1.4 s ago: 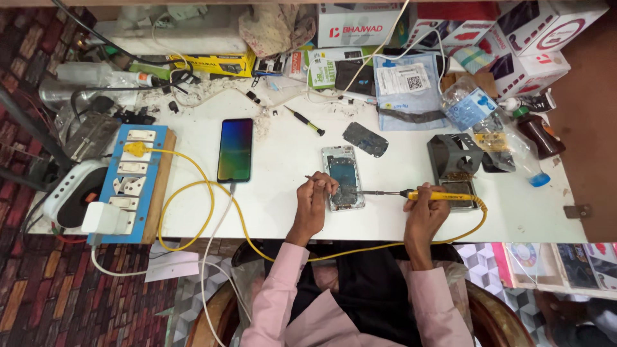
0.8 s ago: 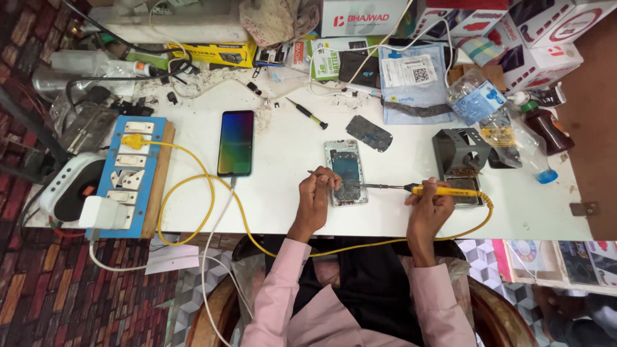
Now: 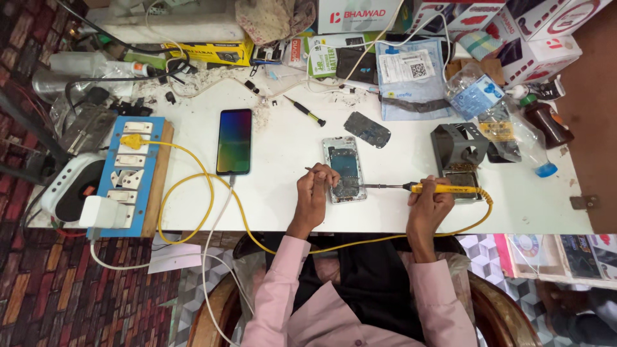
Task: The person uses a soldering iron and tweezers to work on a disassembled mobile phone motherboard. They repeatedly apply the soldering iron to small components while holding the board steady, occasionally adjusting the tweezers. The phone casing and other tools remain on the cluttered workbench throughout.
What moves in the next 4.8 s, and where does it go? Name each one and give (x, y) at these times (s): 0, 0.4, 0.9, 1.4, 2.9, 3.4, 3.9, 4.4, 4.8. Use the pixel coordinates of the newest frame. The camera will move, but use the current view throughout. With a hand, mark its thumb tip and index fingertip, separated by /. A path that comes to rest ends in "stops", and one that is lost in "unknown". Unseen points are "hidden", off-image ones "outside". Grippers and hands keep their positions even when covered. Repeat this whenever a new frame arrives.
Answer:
metal tweezers: (322, 174) (323, 174) (323, 174) (322, 173) (299, 162) (275, 169) (304, 178) (329, 166) (332, 168)
opened white phone with exposed motherboard: (344, 170) (344, 170) (344, 170) (344, 170) (334, 183) stops
left hand: (321, 170)/(328, 184) (322, 170)/(329, 185) (323, 168)/(328, 185) (322, 168)/(327, 183) (328, 179)/(287, 165) (278, 159)/(290, 161) (291, 165)/(307, 165) (324, 156)/(334, 166) (330, 157)/(339, 170)

